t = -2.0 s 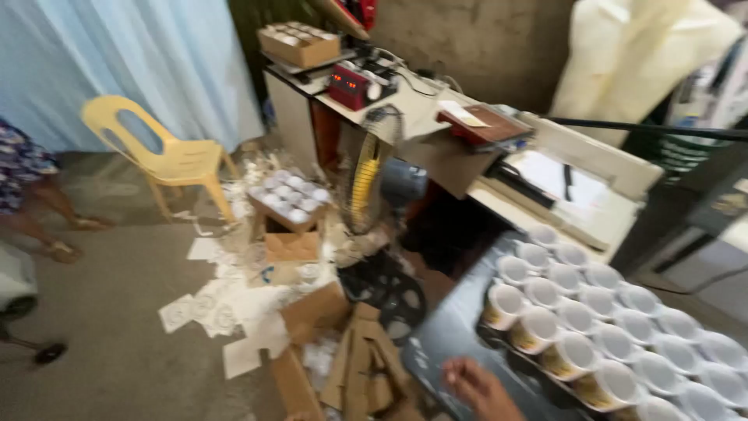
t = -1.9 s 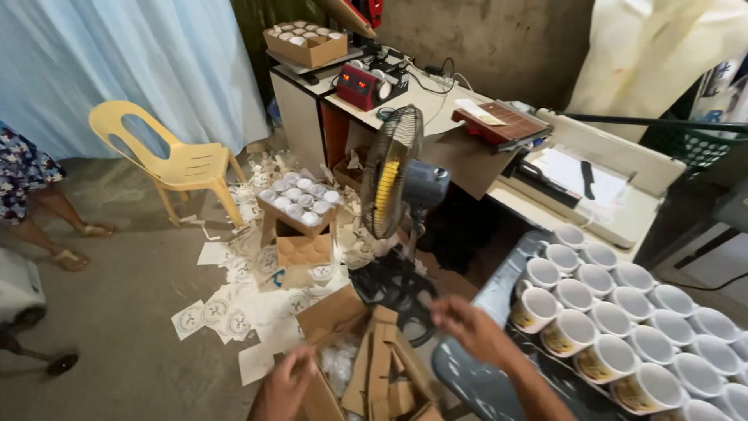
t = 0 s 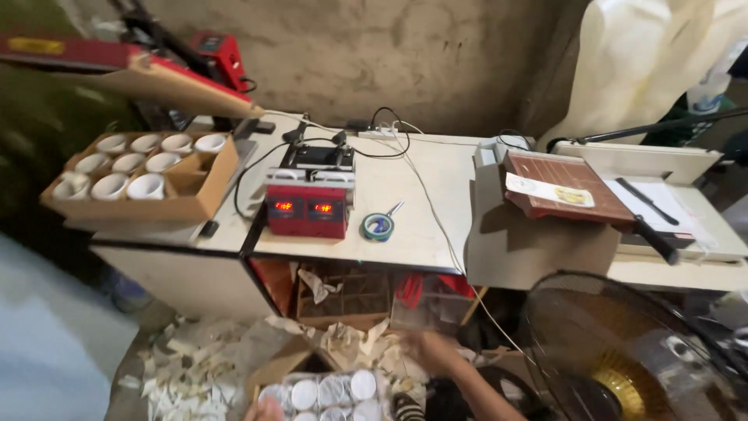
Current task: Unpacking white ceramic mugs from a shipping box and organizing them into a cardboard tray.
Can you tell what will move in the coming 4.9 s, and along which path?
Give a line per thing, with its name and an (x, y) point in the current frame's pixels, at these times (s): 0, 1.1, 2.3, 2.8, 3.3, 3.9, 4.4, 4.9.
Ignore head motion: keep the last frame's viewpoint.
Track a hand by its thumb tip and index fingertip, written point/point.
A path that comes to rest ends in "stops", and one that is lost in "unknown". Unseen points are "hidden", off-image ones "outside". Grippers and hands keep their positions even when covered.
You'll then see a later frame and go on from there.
green tape roll: (376, 227) (367, 249) (386, 258) (392, 255) (328, 348) outside outside (365, 415)
blue-handled scissors: (387, 218) (381, 223) (387, 221) (402, 211) (345, 318) outside (295, 420) (320, 382)
right hand: (406, 352)/(409, 347) (374, 249)/(382, 251) (395, 245)/(391, 243) (402, 241)/(393, 245) (338, 330)/(340, 316) outside unknown

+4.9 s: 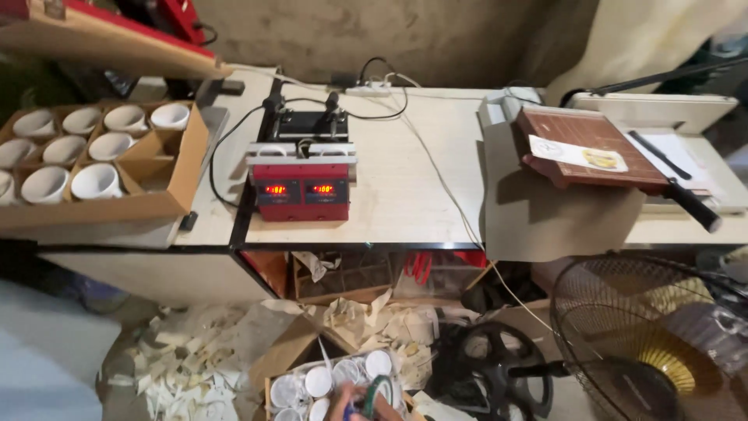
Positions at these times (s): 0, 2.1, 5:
green tape roll: (379, 398) (422, 218) (422, 218)
blue-handled scissors: (333, 377) (405, 216) (405, 216)
printed transfer paper strips: (577, 154) (516, 144) (368, 230)
right hand: (364, 403)/(363, 389) (488, 175)/(490, 156) (364, 390)/(364, 351)

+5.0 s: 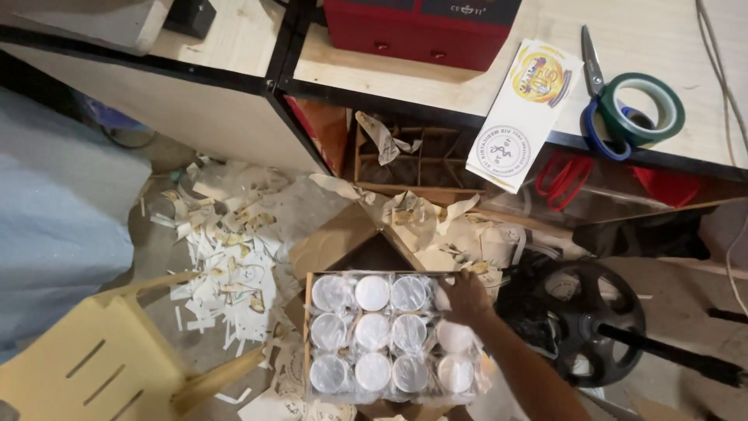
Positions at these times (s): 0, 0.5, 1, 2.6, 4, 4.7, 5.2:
white ceramic mug: (448, 294) (451, 291) (472, 355) (606, 401) (495, 335) (467, 314) (449, 289)
clear plastic bag: (444, 291) (446, 289) (481, 340) hidden (428, 290) hidden hidden
right hand: (436, 319)/(440, 272) (451, 315)/(452, 273) (511, 393)/(529, 346) (616, 404)/(597, 372) (527, 343)/(519, 327) (471, 325)/(483, 286) (462, 318)/(451, 270)

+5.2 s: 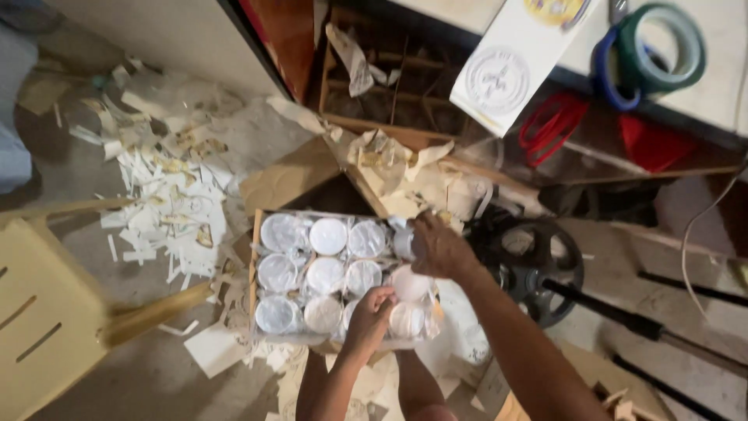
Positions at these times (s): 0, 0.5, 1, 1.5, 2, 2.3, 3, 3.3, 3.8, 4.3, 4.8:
white ceramic mug: (407, 242) (423, 241) stops
white ceramic mug: (410, 282) (410, 282) (414, 277) (420, 280) (418, 322) (424, 319) (442, 324) (476, 330) (469, 333) (430, 307) (439, 293)
clear plastic bag: (410, 282) (410, 282) (411, 277) (416, 279) (413, 330) (418, 319) (413, 379) (380, 297) (414, 269) hidden hidden
left hand: (394, 298)/(394, 292) (388, 312)/(389, 305) (385, 319)/(387, 311) (370, 325)/(372, 318) (376, 283)/(405, 284) (373, 286)/(396, 285) (395, 366)/(404, 340) (381, 303)/(365, 288) (411, 279)/(410, 266) (380, 301)/(395, 281) (389, 302)/(390, 291)
right hand: (417, 274)/(412, 223) (411, 292)/(427, 266) (393, 289)/(417, 262) (407, 294)/(424, 255) (432, 338)/(440, 290) (427, 335)/(438, 317) (466, 340)/(452, 339) (499, 347)/(489, 354) (496, 353)/(487, 350) (444, 332)/(434, 311) (424, 298)/(461, 267)

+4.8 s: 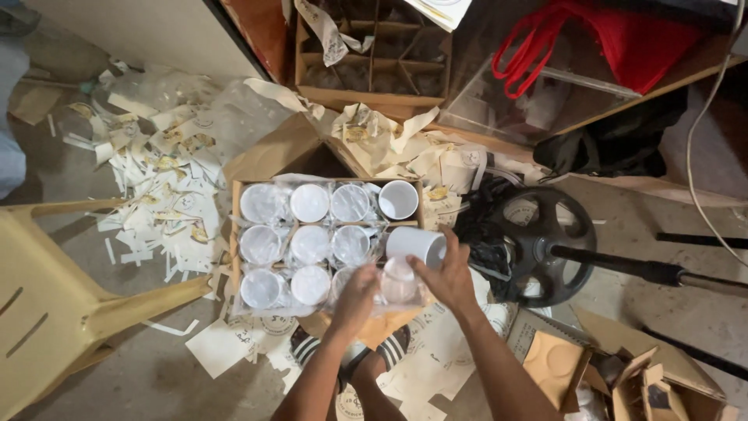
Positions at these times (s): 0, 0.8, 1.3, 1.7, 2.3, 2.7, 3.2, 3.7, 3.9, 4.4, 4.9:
white ceramic mug: (399, 281) (399, 281) (399, 281) (403, 276) (400, 279) (409, 294) (379, 317) (385, 341) (419, 343) (441, 340) (475, 393)
clear plastic bag: (399, 281) (399, 281) (399, 281) (399, 279) (396, 281) (407, 298) (379, 324) (375, 314) (372, 321) (385, 366) (392, 262)
left hand: (371, 268)/(375, 260) (386, 306)/(380, 295) (385, 308)/(380, 299) (387, 313)/(379, 302) (383, 312)/(378, 301) (375, 304)/(375, 299) (329, 302)/(363, 282) (338, 298)/(357, 292) (339, 296)/(347, 294) (389, 359)/(387, 343) (398, 289)/(387, 265)
right hand: (407, 262)/(446, 227) (388, 239)/(440, 226) (401, 292)/(402, 267) (404, 298)/(391, 261) (408, 299)/(382, 273) (419, 326)/(426, 279) (432, 352)/(446, 331) (421, 321)/(411, 319) (456, 333)/(435, 321) (467, 327)/(444, 309) (502, 372)/(484, 360)

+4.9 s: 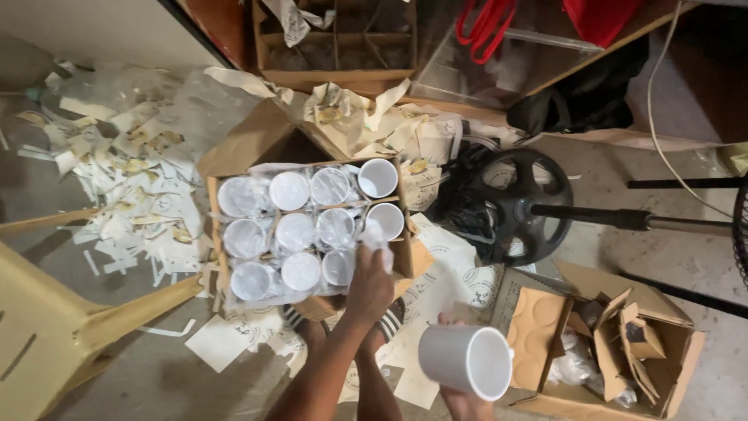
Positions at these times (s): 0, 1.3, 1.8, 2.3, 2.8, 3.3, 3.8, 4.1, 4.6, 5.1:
white ceramic mug: (465, 360) (388, 300) (393, 267) stops
white ceramic mug: (339, 267) (339, 267) (339, 267) (339, 267) (339, 267) (344, 267) (339, 273) (316, 298) (320, 298) (337, 304)
clear plastic bag: (339, 267) (339, 267) (339, 267) (339, 267) (339, 267) (344, 267) (336, 276) (314, 301) (326, 309) (332, 318)
left hand: (384, 269)/(372, 247) (350, 291)/(368, 281) (356, 312)/(354, 301) (336, 309)/(331, 296) (326, 307)/(325, 297) (320, 301)/(322, 295) (307, 292)/(314, 286) (303, 284)/(340, 279) (285, 293)/(330, 275) (308, 290)/(331, 281)
right hand: (491, 338)/(472, 328) (392, 318)/(414, 276) (406, 294)/(390, 252) (384, 288)/(378, 243) (354, 280)/(358, 262) (348, 283)/(350, 267) (358, 295)/(359, 289) (344, 331)/(344, 312) (386, 321)/(396, 301) (382, 325)/(371, 306)

